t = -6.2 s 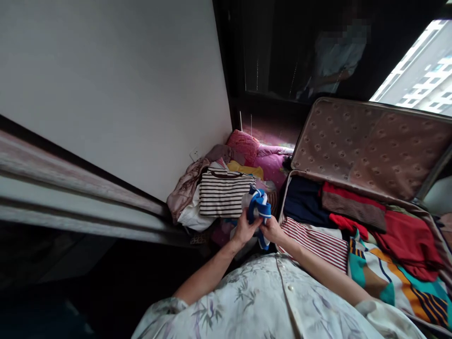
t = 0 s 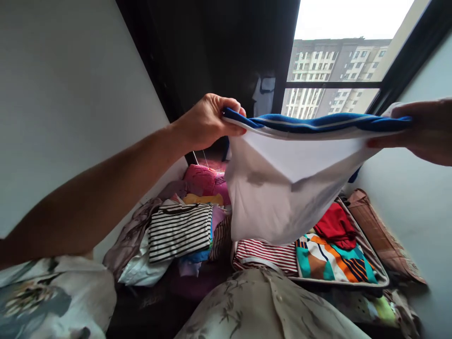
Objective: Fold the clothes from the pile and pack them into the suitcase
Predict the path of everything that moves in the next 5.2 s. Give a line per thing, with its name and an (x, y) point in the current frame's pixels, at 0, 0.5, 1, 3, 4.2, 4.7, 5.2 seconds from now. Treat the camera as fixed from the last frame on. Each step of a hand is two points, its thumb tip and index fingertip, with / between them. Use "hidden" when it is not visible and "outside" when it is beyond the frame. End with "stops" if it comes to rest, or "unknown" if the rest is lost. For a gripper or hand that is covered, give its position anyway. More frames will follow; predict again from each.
white shirt with blue trim: (290, 174) (303, 165) (349, 193) (277, 214) (272, 235) (273, 234) (267, 213)
left hand: (250, 133)/(240, 126) (282, 107)/(275, 104) (272, 196)/(268, 186) (262, 214)/(258, 217) (250, 245)/(251, 245) (256, 243)/(252, 237) (248, 220)/(245, 210)

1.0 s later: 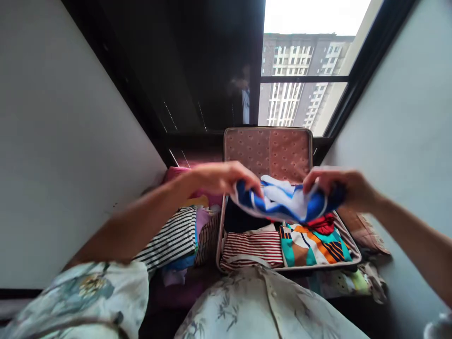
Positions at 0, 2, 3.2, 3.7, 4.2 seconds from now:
white shirt with blue trim: (284, 200) (259, 211) (254, 232) (255, 231) (249, 211)
left hand: (245, 196)/(240, 187) (248, 211)/(244, 215) (237, 243)/(237, 244) (243, 241)/(238, 236) (233, 220)/(230, 209)
right hand: (315, 191)/(330, 193) (268, 213)/(272, 214) (274, 240)/(278, 245) (276, 240)/(277, 238) (270, 222)/(270, 216)

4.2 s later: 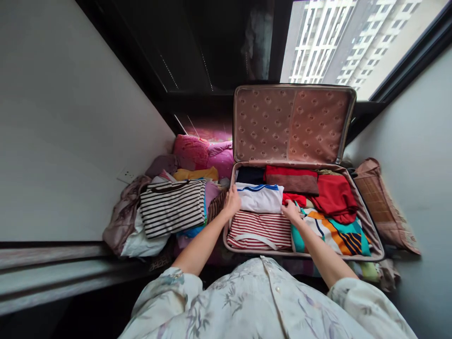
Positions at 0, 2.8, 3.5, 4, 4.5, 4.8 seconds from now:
dark-and-white striped shirt: (173, 207) (155, 205) (269, 212) (332, 211) (326, 217) (325, 219)
left hand: (241, 199)/(239, 188) (147, 209)/(146, 207) (251, 215)/(252, 207) (316, 221)/(308, 210) (304, 229)/(298, 209) (302, 250)/(310, 232)
right hand: (281, 206)/(282, 199) (177, 202)/(180, 193) (295, 225)/(292, 201) (362, 231)/(352, 214) (358, 232)/(353, 218) (317, 232)/(325, 216)

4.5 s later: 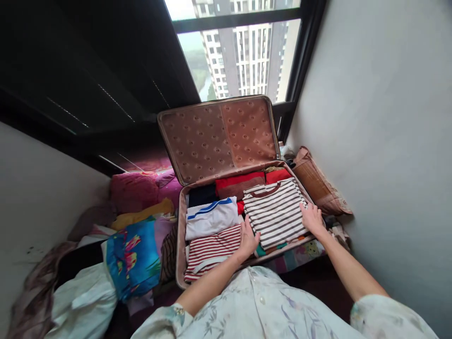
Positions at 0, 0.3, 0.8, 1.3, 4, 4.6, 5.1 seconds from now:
blue floral garment: (134, 258) (134, 258) (134, 258) (128, 261) outside (119, 274) (214, 247)
left hand: (260, 232)/(252, 214) (266, 253)/(269, 232) (213, 247)/(219, 241) (145, 262)/(130, 260) outside/(1, 327) (66, 296)/(114, 244) (185, 252)/(191, 247)
right hand: (305, 214)/(301, 203) (277, 228)/(281, 210) (277, 229)/(276, 215) (200, 251)/(194, 242) (108, 302)/(88, 261) (201, 251)/(205, 242) (243, 230)/(245, 232)

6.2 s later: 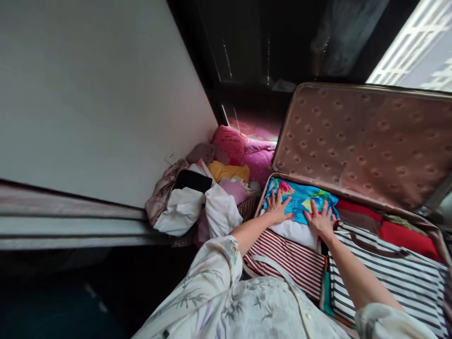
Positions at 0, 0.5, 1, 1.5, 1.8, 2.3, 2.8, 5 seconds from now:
white garment: (222, 210) (220, 216) (220, 217) (208, 223) (221, 227) (284, 253) (276, 241) (273, 227)
left hand: (293, 217)/(290, 197) (218, 211)/(202, 203) (205, 206)/(207, 206) (204, 213)/(203, 208) (207, 228)/(217, 215) (275, 223)/(277, 217) (274, 226)/(273, 208) (171, 219)/(170, 215)
right hand: (305, 210)/(312, 200) (306, 209)/(313, 200) (283, 222)/(292, 210) (256, 245)/(260, 227) (247, 270)/(257, 227) (288, 280)/(293, 261) (273, 266)/(277, 258) (281, 263)/(281, 254)

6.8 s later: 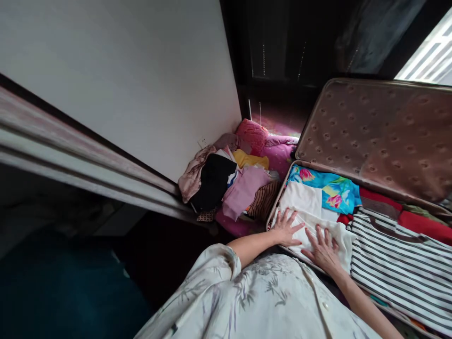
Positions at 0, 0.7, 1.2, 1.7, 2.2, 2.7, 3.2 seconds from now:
lilac garment: (245, 190) (245, 186) (247, 181) (243, 203) (332, 198) (397, 280) (411, 286)
left hand: (303, 246)/(305, 224) (233, 210)/(239, 199) (231, 196)/(237, 194) (233, 217)/(236, 220) (294, 202)/(298, 207) (355, 281)/(351, 279) (366, 280)/(361, 279)
right hand: (305, 247)/(306, 231) (289, 223)/(290, 211) (254, 194)/(252, 201) (251, 193)/(251, 190) (340, 201)/(346, 201) (432, 301)/(443, 303) unknown

